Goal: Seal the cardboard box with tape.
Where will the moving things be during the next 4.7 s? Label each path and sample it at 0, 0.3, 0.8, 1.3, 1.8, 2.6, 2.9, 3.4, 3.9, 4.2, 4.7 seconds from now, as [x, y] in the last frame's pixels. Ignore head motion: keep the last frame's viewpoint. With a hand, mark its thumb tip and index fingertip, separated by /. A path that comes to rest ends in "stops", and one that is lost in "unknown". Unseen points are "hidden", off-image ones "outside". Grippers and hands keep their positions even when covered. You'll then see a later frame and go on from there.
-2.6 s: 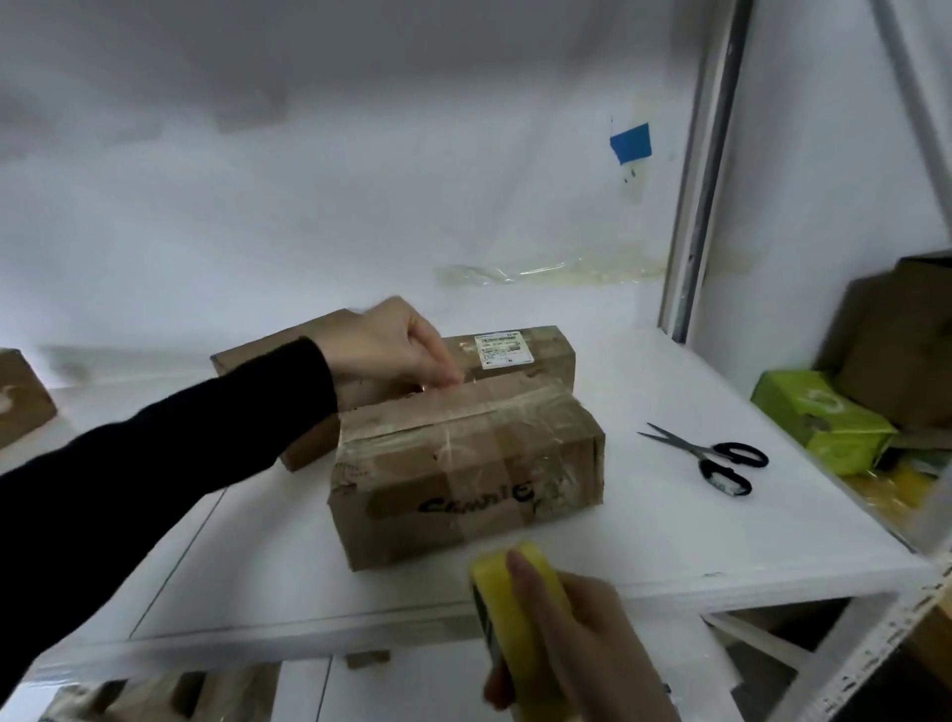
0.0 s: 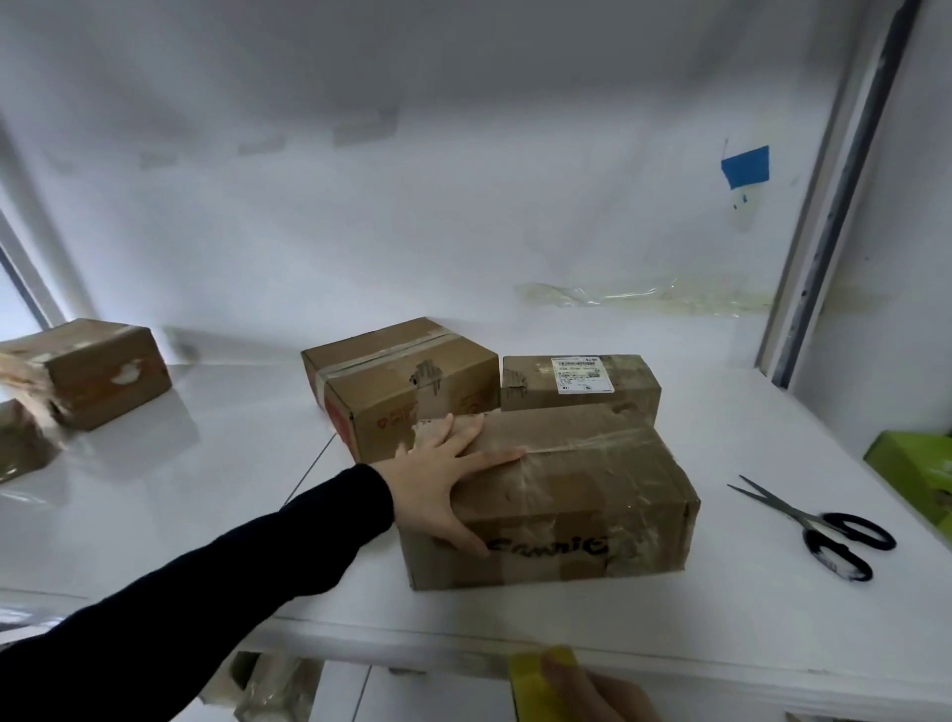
cardboard box with Sanrio logo: [547, 499] [557, 487] [547, 437] [543, 436] [541, 435] [549, 453] [547, 437] [550, 460] [548, 463] [547, 468] [538, 413]
yellow tape roll: [547, 689] [571, 638] [544, 533] [542, 574] [528, 545] [557, 619] [557, 574] [543, 531] [559, 586] [564, 586] [541, 453]
left hand: [488, 552]/[527, 448] [501, 486]/[527, 428] [490, 394]/[485, 406] [487, 363]/[501, 343] [532, 421]/[514, 354] [536, 391]/[516, 402] [527, 362]/[502, 392] [536, 401]/[513, 383] [533, 426]/[511, 383] [496, 501]/[505, 397] [493, 394]/[500, 392]
right hand: outside/[511, 640] [553, 634]/[530, 673] [539, 463]/[517, 520] [546, 506]/[542, 542] [531, 465]/[523, 502] [555, 501]/[564, 561] [550, 495]/[580, 554] [539, 453]/[559, 494] [545, 484]/[541, 510] [550, 477]/[556, 507] [528, 404]/[517, 429]

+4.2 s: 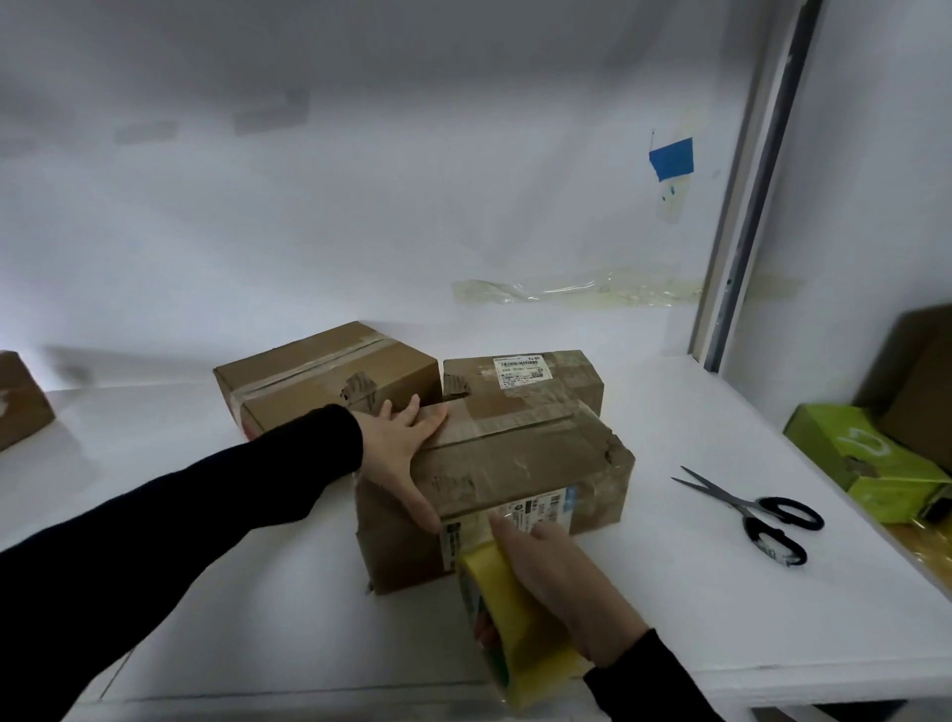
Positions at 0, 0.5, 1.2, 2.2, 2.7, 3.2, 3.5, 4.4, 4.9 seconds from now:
cardboard box with Sanrio logo: [494, 484] [480, 430] [477, 412] [493, 444] [489, 424] stops
yellow tape roll: [518, 621] [484, 480] [487, 537] [503, 599] [502, 552] [500, 546] [500, 546] [499, 544] [489, 557]
black-handled scissors: [750, 511] [750, 511] [750, 511] [750, 511] [750, 511] [750, 511] [750, 511] [767, 523] [634, 436]
left hand: [441, 527]/[446, 408] [429, 415]/[439, 407] [440, 362]/[426, 349] [429, 409]/[437, 387] [424, 366]/[421, 383] [464, 426]/[439, 441] [476, 455]/[447, 458] [459, 455]/[448, 464] [459, 468]/[471, 488]
right hand: [497, 500]/[505, 532] [466, 427]/[456, 453] [478, 453]/[468, 491] [481, 486]/[482, 533] [464, 468]/[473, 499] [478, 459]/[485, 497] [753, 394]/[746, 431] [781, 537]/[830, 554] [643, 454]/[653, 462]

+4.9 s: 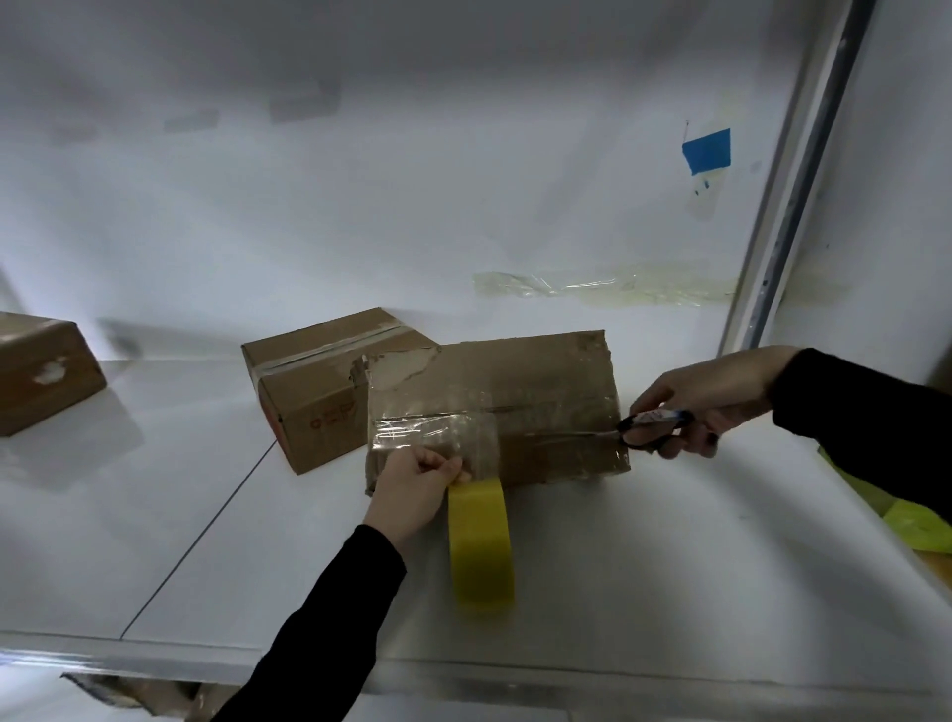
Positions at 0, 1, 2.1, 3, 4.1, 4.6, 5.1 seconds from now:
yellow tape roll: [480, 543] [477, 546] [460, 546] [555, 564] hidden hidden [827, 530]
black-handled scissors: [625, 432] [526, 447] [735, 318] [691, 474] stops
left hand: [459, 454]/[467, 474] [460, 456]/[468, 473] [444, 453]/[451, 472] [539, 469]/[535, 479] unknown
right hand: [635, 451]/[649, 461] [525, 458]/[573, 463] [717, 352]/[751, 380] [540, 464]/[525, 495] unknown

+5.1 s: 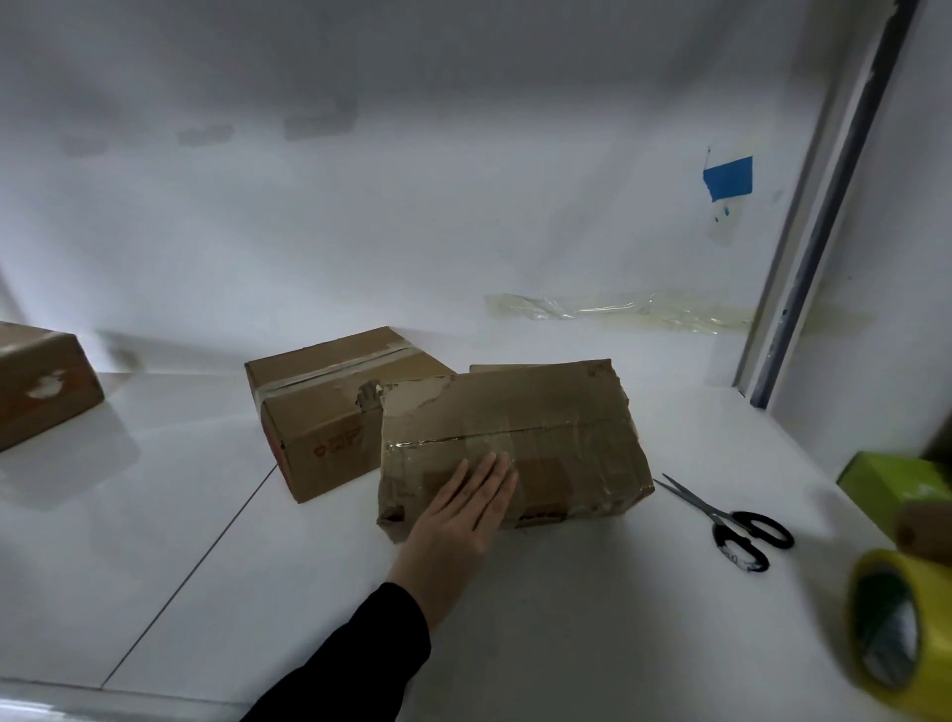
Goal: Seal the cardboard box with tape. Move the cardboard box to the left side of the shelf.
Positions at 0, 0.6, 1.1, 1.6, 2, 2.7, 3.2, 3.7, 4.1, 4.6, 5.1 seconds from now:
cardboard box with Sanrio logo: [513, 447] [511, 442] [501, 449] [479, 422] [391, 357] [199, 298] [96, 328] [90, 386] [134, 442] [147, 432] [147, 432]

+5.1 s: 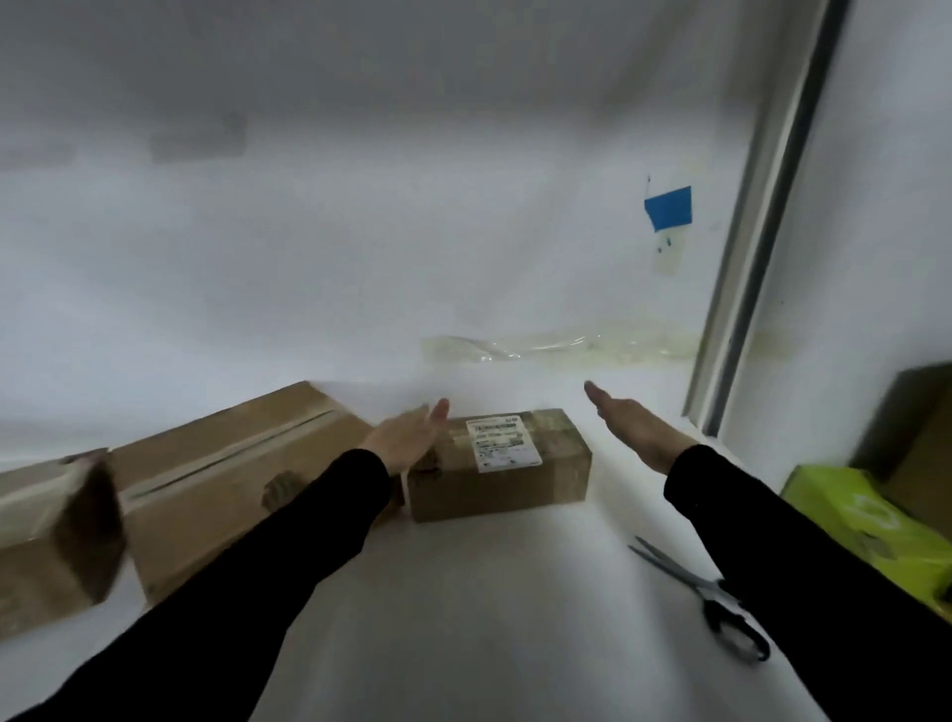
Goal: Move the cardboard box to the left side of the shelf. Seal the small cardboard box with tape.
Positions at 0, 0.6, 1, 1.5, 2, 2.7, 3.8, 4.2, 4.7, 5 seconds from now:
small cardboard box with white label: [498, 463] [497, 421] [516, 423] [514, 669] outside [529, 702] outside [511, 720] [518, 721] [522, 721]
left hand: [445, 402]/[429, 405] [451, 345]/[437, 384] [317, 357]/[407, 385] outside/[378, 688] outside outside/[372, 655] outside outside/[469, 721] outside/[497, 717] outside
right hand: [582, 383]/[587, 401] [575, 384]/[563, 436] [663, 361]/[629, 430] [728, 677]/outside [677, 717]/outside [703, 691]/[664, 721] [523, 642]/[510, 585] outside outside outside

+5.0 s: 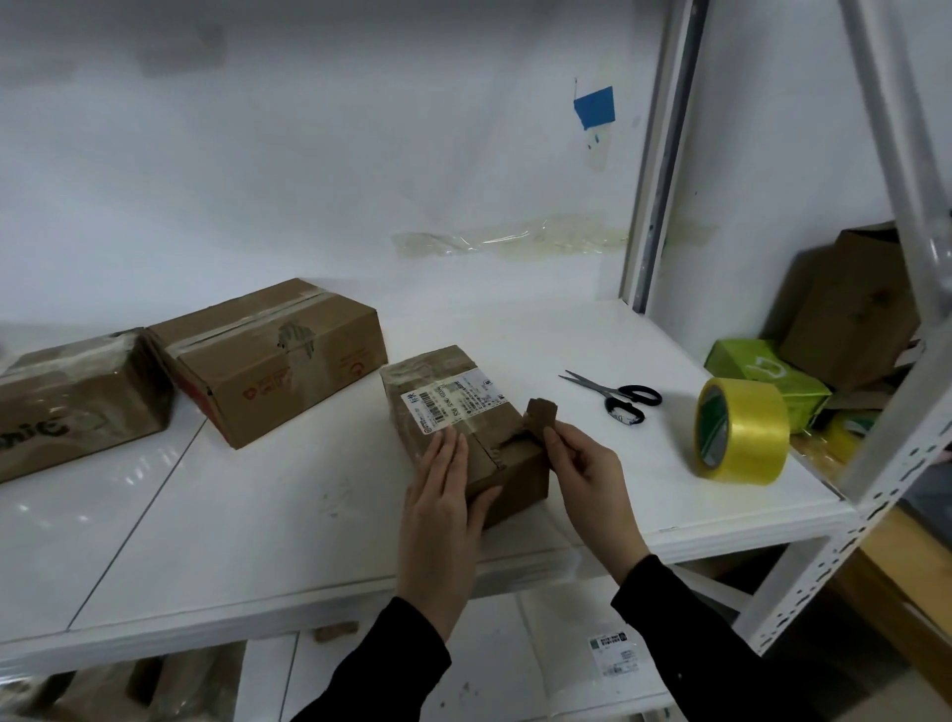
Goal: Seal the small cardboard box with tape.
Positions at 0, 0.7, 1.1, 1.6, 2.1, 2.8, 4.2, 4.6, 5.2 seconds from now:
yellow tape roll: [741, 430] [741, 430] [741, 430] [741, 430] [741, 430] [741, 430] hidden hidden [721, 420]
left hand: [494, 484]/[459, 446] [516, 484]/[513, 447] [533, 461]/[498, 392] [534, 468]/[533, 443] [534, 469]/[530, 437] [531, 472]/[518, 457] unknown
right hand: [542, 429]/[533, 454] [538, 481]/[527, 446] [562, 451]/[554, 391] [553, 467]/[537, 435] [554, 470]/[538, 437] [582, 441]/[566, 385] unknown

